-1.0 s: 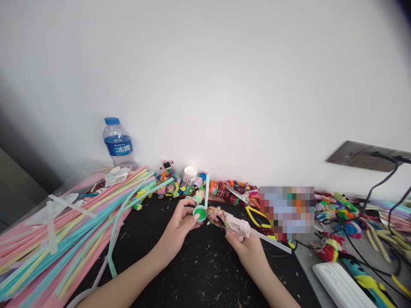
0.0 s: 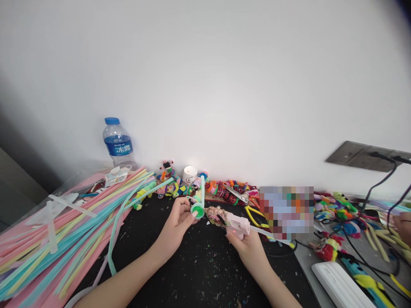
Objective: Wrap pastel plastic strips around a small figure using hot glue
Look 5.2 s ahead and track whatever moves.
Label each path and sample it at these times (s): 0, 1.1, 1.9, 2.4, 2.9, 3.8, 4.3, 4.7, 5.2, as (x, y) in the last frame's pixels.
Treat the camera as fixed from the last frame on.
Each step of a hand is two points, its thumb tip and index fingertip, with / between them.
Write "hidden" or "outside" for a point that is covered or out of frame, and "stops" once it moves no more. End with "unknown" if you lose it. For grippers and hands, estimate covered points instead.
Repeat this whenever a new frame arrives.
green cap wrapped in mint pipe cleaner: (198, 210) (193, 206) (214, 239) (210, 229) (208, 225) (208, 224) (208, 223) (208, 225) (208, 230)
pink hot glue gun: (234, 222) (221, 224) stops
left hand: (196, 211)/(192, 210) (193, 207)/(186, 212) (209, 242)/(208, 243) (207, 230)/(206, 224) (205, 223)/(200, 220) (207, 224)/(199, 221) (208, 227)/(210, 216) (208, 228)/(207, 216) (206, 231)/(211, 226)
right hand: (226, 230)/(221, 217) (230, 234)/(224, 216) (231, 233)/(232, 245) (228, 236)/(227, 248) (224, 240)/(220, 251) (220, 242)/(212, 247) (219, 241)/(210, 246) (221, 238)/(216, 247) (221, 239)/(216, 250)

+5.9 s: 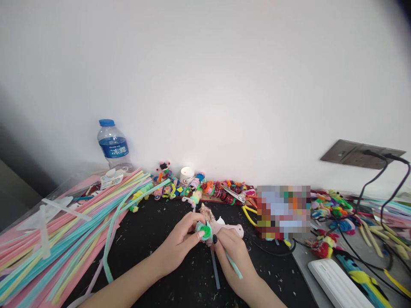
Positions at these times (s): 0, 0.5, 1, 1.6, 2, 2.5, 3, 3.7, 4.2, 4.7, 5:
green cap wrapped in mint pipe cleaner: (204, 231) (204, 232) (205, 232) (205, 231) (202, 226) stops
left hand: (202, 232)/(208, 228) (201, 232)/(207, 229) (203, 232)/(207, 231) (202, 234)/(208, 231) (200, 226)/(205, 223) stops
right hand: (218, 240)/(216, 254) (217, 242)/(216, 256) (215, 244)/(213, 258) (214, 244)/(212, 256) (219, 242)/(217, 252) (213, 248)/(208, 258) (215, 246)/(209, 255) (211, 250)/(204, 253) (209, 250)/(202, 253) (207, 253)/(201, 257) (207, 254)/(199, 255)

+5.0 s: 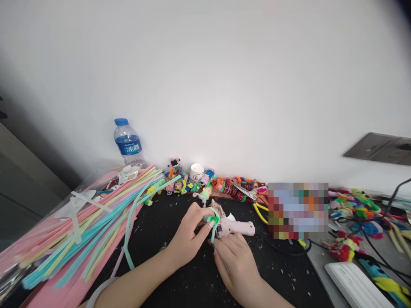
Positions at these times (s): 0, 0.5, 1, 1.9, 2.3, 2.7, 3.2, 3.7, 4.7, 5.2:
right hand: (218, 249)/(211, 249) (218, 248)/(211, 249) (220, 246)/(217, 254) (228, 247)/(222, 225) (226, 246)/(220, 226) (226, 242)/(220, 225) stops

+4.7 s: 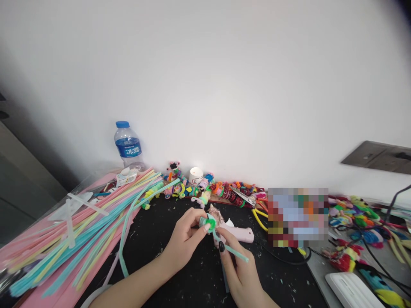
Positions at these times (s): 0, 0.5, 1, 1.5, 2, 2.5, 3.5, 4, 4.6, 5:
green cap wrapped in mint pipe cleaner: (209, 224) (209, 225) (210, 224) (208, 223) (210, 227) (211, 228) (213, 220) (211, 221) (197, 205) (198, 206)
left hand: (208, 225)/(209, 224) (209, 225)/(209, 224) (209, 224)/(209, 224) (208, 224)/(209, 224) (209, 227)/(210, 227) (210, 228)/(210, 228) (211, 231)/(205, 223) (209, 225)/(203, 217) (193, 204)/(191, 199) (194, 205)/(192, 200)
right hand: (222, 249)/(216, 228) (222, 250)/(215, 229) (221, 246)/(216, 231) (221, 249)/(215, 232) (221, 247)/(216, 229) (221, 246)/(216, 229) (229, 240)/(228, 248) (231, 239)/(227, 240) (236, 240)/(226, 218) (234, 232)/(230, 220)

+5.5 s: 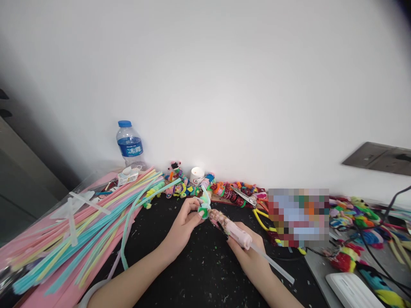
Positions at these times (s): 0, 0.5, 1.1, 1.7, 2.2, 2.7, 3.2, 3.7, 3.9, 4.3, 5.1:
right hand: (230, 236)/(227, 235) (229, 235)/(227, 237) (229, 235)/(228, 238) (228, 237)/(229, 243) stops

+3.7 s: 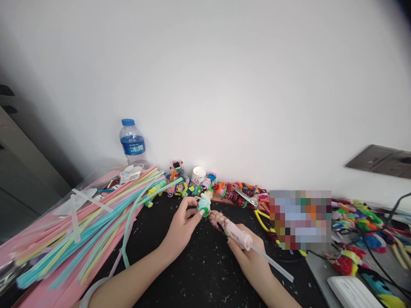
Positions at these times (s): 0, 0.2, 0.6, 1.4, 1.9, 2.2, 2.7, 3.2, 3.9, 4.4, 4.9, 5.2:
green cap wrapped in mint pipe cleaner: (204, 206) (205, 206) (204, 206) (203, 205) (204, 205) (204, 206) (204, 205) (204, 205) (205, 207) (207, 211) (218, 230) (218, 230)
pink hot glue gun: (234, 232) (235, 231) (235, 230) (235, 230) (234, 231) (237, 230) (237, 231) (236, 232) (240, 228) (223, 234) stops
left hand: (203, 211)/(199, 208) (204, 212)/(201, 209) (202, 209)/(196, 207) (202, 210)/(201, 200) (201, 209)/(201, 202) (202, 209)/(201, 203) (202, 209)/(201, 202) (201, 209)/(201, 202) (203, 211)/(203, 203) (209, 217)/(207, 206) (213, 240)/(222, 225) (215, 240)/(220, 227)
right hand: (230, 236)/(231, 242) (230, 236)/(230, 240) (230, 235)/(231, 241) (230, 235)/(232, 241) (229, 236)/(232, 243) (231, 235)/(233, 241) (231, 236)/(233, 243) (230, 236)/(232, 242) (237, 233)/(235, 221) (236, 243)/(229, 218) (237, 248)/(231, 246) (239, 240)/(237, 242)

